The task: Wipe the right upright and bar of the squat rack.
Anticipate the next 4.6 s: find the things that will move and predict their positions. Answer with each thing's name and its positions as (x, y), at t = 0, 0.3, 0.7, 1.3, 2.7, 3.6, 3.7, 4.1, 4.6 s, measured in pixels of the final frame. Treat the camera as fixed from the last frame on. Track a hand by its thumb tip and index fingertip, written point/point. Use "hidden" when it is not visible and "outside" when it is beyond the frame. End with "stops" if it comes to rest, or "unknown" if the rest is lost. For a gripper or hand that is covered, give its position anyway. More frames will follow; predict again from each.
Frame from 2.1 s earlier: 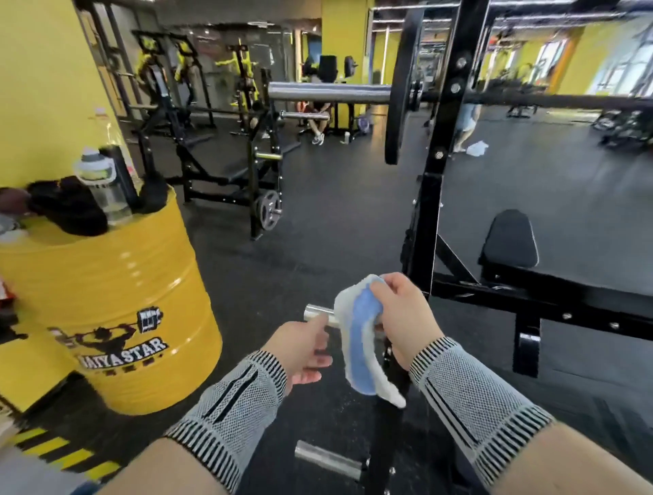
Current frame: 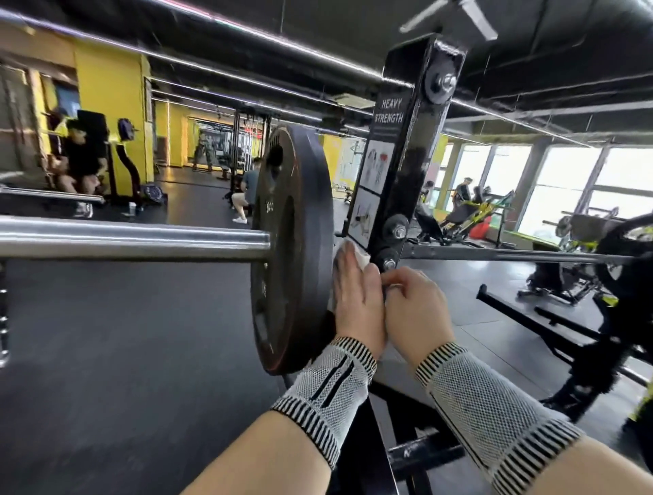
blue and white cleaning cloth: (349, 260) (349, 215) (382, 78) (333, 305) (329, 430) outside outside outside outside
left hand: (373, 260)/(343, 236) (367, 237)/(347, 200) (413, 58)/(405, 66) (362, 296)/(345, 289) (334, 453)/(346, 430) outside outside outside outside
right hand: (394, 283)/(374, 279) (418, 255)/(398, 256) (430, 174)/(412, 155) (407, 287)/(385, 264) (382, 429)/(362, 394) outside outside outside outside

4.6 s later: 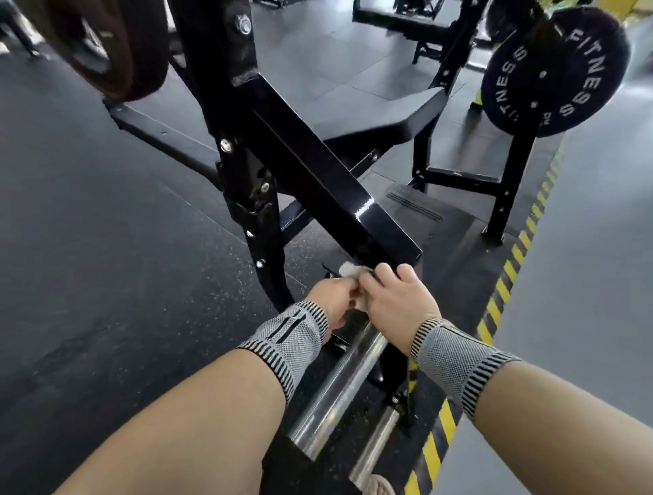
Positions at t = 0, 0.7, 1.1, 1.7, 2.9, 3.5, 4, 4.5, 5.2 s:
blue and white cleaning cloth: (354, 280) (393, 306) (404, 317) (389, 405) (387, 337) (398, 338) (390, 317) (392, 339) (383, 343)
left hand: (362, 283)/(368, 288) (369, 295)/(376, 296) (363, 301)/(375, 314) (337, 307)/(348, 326) (376, 324)/(375, 326) (377, 320)/(391, 322) (373, 290)/(390, 306) (375, 311)/(386, 322) (381, 342)/(388, 348)
right hand: (388, 312)/(383, 302) (392, 305)/(402, 309) (401, 314)/(401, 322) (375, 396)/(372, 404) (384, 340)/(397, 342) (383, 338)/(397, 338) (374, 328)/(393, 313) (377, 351)/(397, 345) (373, 349)/(391, 345)

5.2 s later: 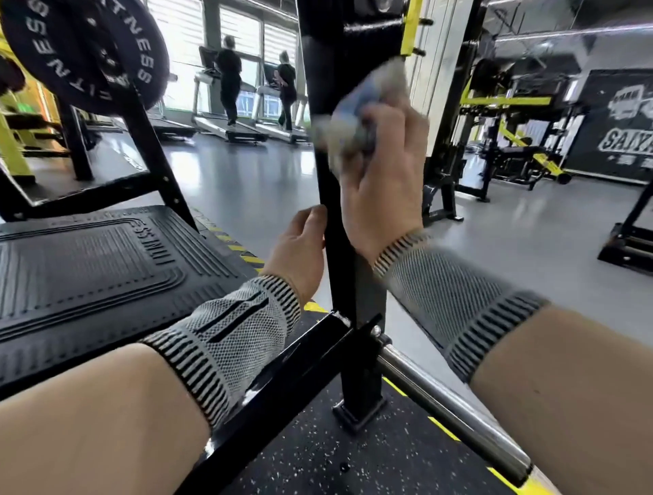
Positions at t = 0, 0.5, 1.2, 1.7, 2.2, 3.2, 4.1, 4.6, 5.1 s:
blue and white cleaning cloth: (357, 114) (372, 220) (361, 337) (364, 386) (349, 423) (361, 403) outside outside outside
left hand: (317, 206)/(332, 206) (328, 260)/(343, 266) (343, 397)/(350, 357) (340, 425)/(348, 377) (334, 408)/(332, 371) (318, 461)/(322, 395) outside outside outside
right hand: (358, 148)/(362, 119) (366, 224)/(374, 210) (360, 342)/(362, 333) (373, 384)/(372, 379) (343, 408)/(347, 414) (372, 391)/(371, 412) outside outside outside

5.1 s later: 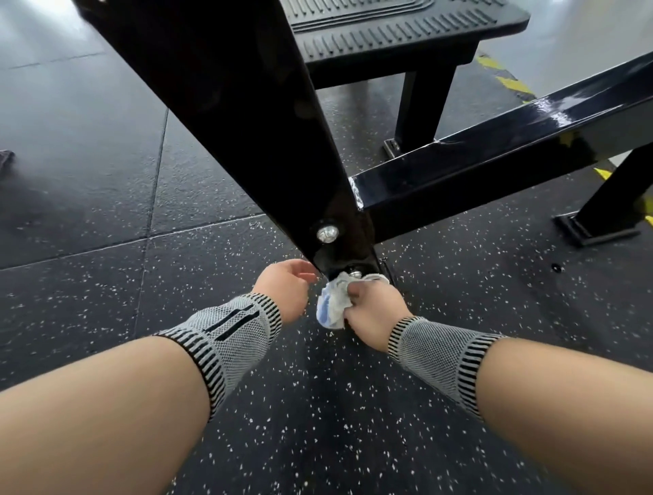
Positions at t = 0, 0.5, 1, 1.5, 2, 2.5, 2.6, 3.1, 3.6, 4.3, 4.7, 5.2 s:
blue and white cleaning cloth: (338, 298) (322, 263) (285, 215) (211, 178) (297, 233) (317, 266) (311, 259) (211, 166) hidden hidden hidden hidden
left hand: (296, 286)/(314, 268) (276, 222)/(305, 238) (189, 113)/(230, 130) (125, 109)/(182, 134) (202, 154)/(262, 183) (240, 200)/(285, 216) (238, 193)/(287, 212) (119, 64)/(214, 81) outside unknown
right hand: (348, 303)/(344, 303) (321, 278)/(326, 264) (290, 259)/(289, 233) (252, 219)/(268, 183) (318, 269)/(307, 244) (331, 298)/(329, 277) (326, 300)/(322, 274) (227, 216)/(192, 163) unknown

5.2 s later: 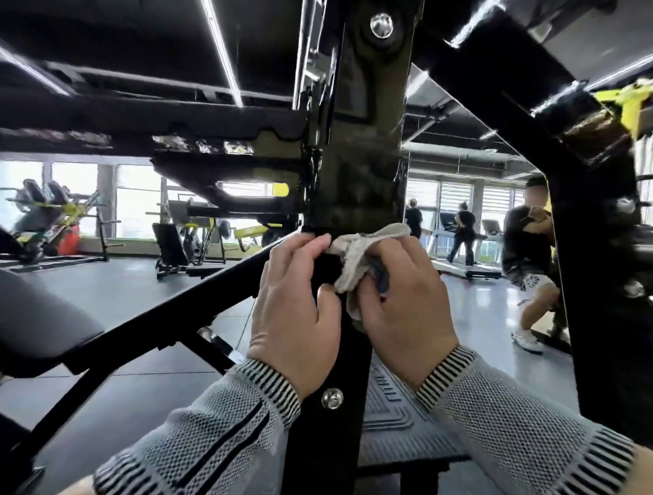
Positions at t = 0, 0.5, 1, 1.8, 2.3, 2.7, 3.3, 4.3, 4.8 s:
blue and white cleaning cloth: (363, 261) (345, 156) (364, 76) outside outside (406, 112) (395, 265) outside outside
left hand: (328, 282)/(328, 235) (321, 172)/(326, 129) (333, 106)/(323, 74) (336, 3)/outside (345, 61)/outside (389, 138)/(395, 83) (375, 271)/(378, 210) (340, 494)/(346, 434) outside
right hand: (368, 265)/(359, 256) (341, 185)/(330, 165) (368, 99)/(355, 94) outside (404, 28)/(385, 13) (404, 130)/(387, 123) (391, 266)/(380, 277) outside unknown

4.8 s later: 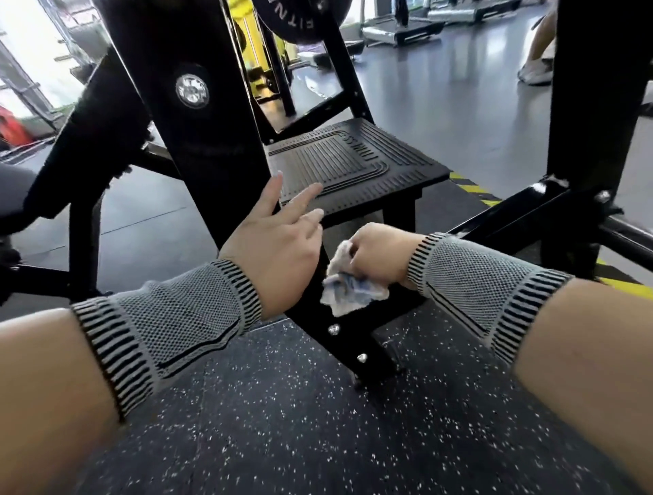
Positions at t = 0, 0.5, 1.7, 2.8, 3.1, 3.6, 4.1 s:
blue and white cleaning cloth: (376, 252) (454, 291) hidden hidden hidden hidden hidden
left hand: (310, 250)/(308, 223) (438, 279)/(427, 311) unknown

